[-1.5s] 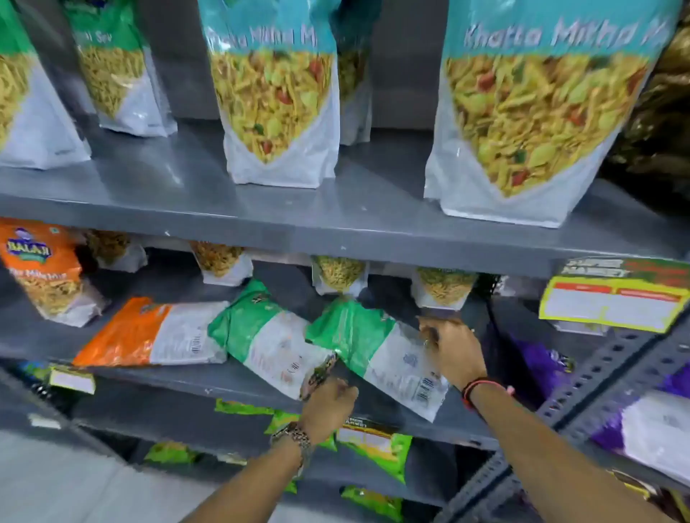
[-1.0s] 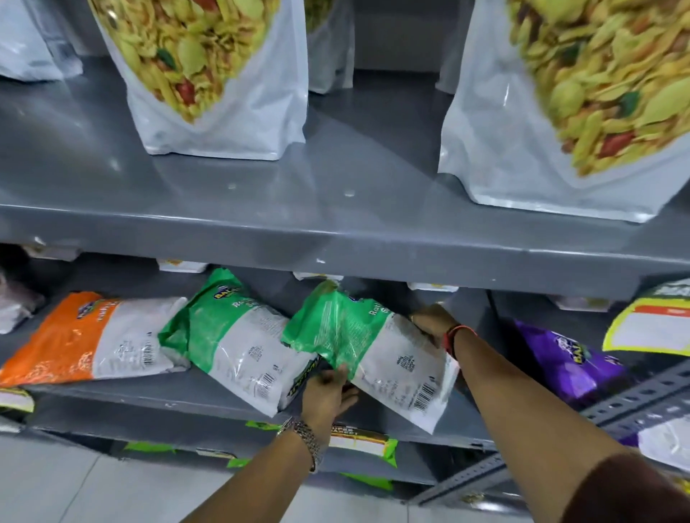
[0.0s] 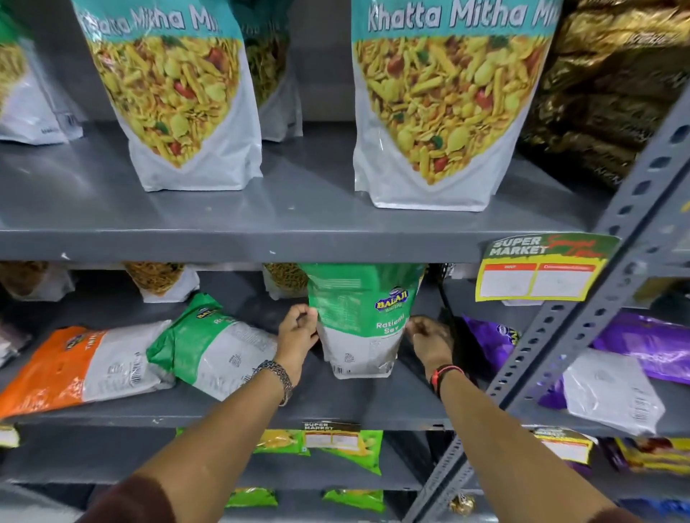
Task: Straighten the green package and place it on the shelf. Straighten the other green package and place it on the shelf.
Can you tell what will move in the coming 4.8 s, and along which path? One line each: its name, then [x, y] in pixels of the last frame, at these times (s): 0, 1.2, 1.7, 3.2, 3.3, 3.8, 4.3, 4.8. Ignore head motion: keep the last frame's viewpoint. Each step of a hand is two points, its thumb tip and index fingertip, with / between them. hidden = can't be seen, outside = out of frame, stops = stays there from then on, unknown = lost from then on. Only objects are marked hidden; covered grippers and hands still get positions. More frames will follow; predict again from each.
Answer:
green Balaji Ratlami Sev pouch: [361, 315] [379, 324] [384, 316] [395, 315] stops
green Balaji Ratlami Sev pouch: [213, 349] [213, 349] [213, 349] [217, 352] [212, 340] [227, 318] [236, 330] [232, 326]
left hand: [316, 311]/[320, 314] [356, 364]/[364, 361] [336, 315]/[362, 309] [187, 371]/[195, 372] [185, 357]/[190, 359] [187, 314]/[194, 318] [220, 333]/[234, 343] [205, 344]/[222, 347]
right hand: [411, 325]/[404, 326] [424, 296]/[402, 312] [436, 341]/[408, 334] [269, 328]/[269, 336] [280, 329]/[270, 335] [293, 332]/[288, 329] [272, 344]/[259, 369] [269, 355]/[262, 373]

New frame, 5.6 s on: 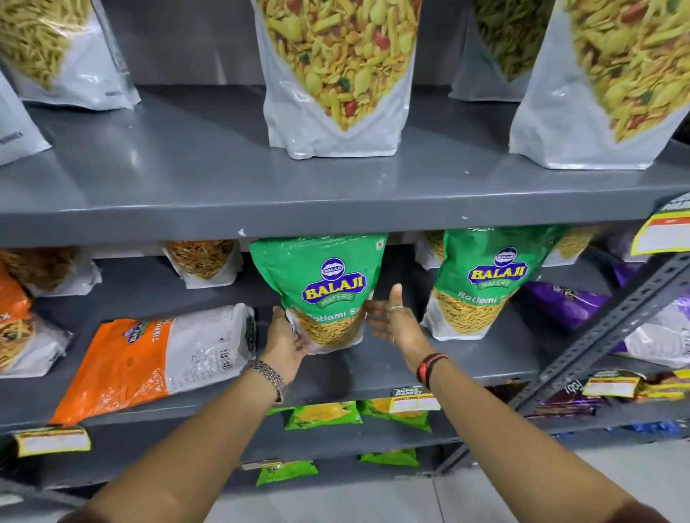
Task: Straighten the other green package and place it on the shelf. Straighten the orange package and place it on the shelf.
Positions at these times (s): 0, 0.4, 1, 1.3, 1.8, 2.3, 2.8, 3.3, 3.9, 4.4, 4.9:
green Balaji Ratlami Sev pouch: [325, 291] [346, 290] stops
orange Balaji Tikha Mitha Mix pouch: [160, 358] [160, 358] [160, 358] [175, 358] [138, 311] [182, 301] [191, 311] [188, 311] [194, 298] [190, 291] [187, 295]
orange Balaji Tikha Mitha Mix pouch: [22, 329] [22, 329] [22, 329] [22, 329] [22, 329] [22, 329] [22, 329] [22, 329] [22, 329] [22, 329] [11, 309]
left hand: [280, 305]/[300, 316] [278, 344]/[292, 356] [148, 399]/[165, 397] [143, 407]/[153, 402] [75, 320]/[69, 323] [112, 315]/[139, 328] [178, 306]/[186, 317] [146, 351]/[161, 343] [150, 292]/[186, 295] [84, 367]/[111, 363] outside
right hand: [395, 286]/[362, 304] [355, 353]/[348, 361] [188, 302]/[197, 302] [195, 303]/[206, 304] [230, 295]/[211, 301] [236, 306]/[223, 308] [197, 337]/[184, 356] [239, 272]/[235, 286] [242, 292]/[233, 301] [152, 343]/[151, 347] [6, 360]/[57, 331]

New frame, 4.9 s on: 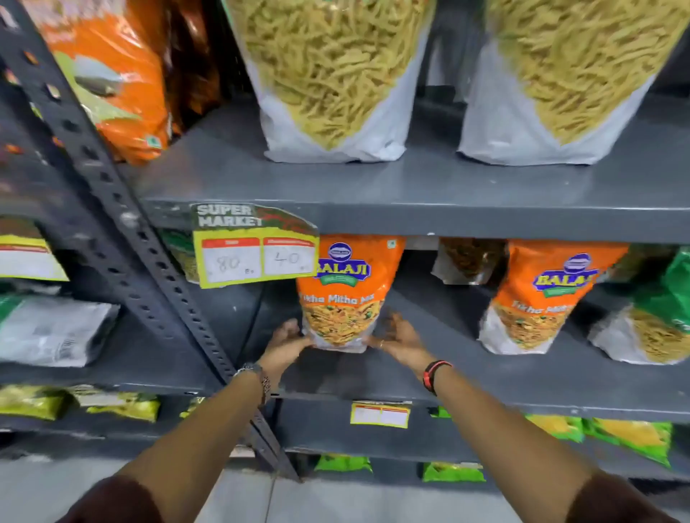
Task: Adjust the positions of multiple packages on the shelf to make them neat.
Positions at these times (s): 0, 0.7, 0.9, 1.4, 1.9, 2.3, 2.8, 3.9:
green Balaji Ratlami Sev pouch: [652, 315] [652, 315] [652, 315] [652, 315] [652, 315] [652, 315] [652, 315] [646, 299]
orange Balaji Tikha Mitha Mix pouch: [544, 294] [544, 294] [544, 294] [544, 294] [535, 297] [507, 296] [499, 296] [499, 296]
left hand: [316, 338]/[311, 330] [323, 340]/[306, 324] [318, 356]/[313, 351] [504, 362]/[464, 328] [509, 342]/[478, 321] [479, 334]/[451, 313] [478, 367]/[450, 348] outside/[646, 308]
right hand: [363, 338]/[379, 316] [356, 335]/[376, 310] [420, 351]/[427, 336] [566, 355]/[574, 335] [533, 348]/[548, 316] [503, 341]/[523, 314] [568, 360]/[579, 345] outside

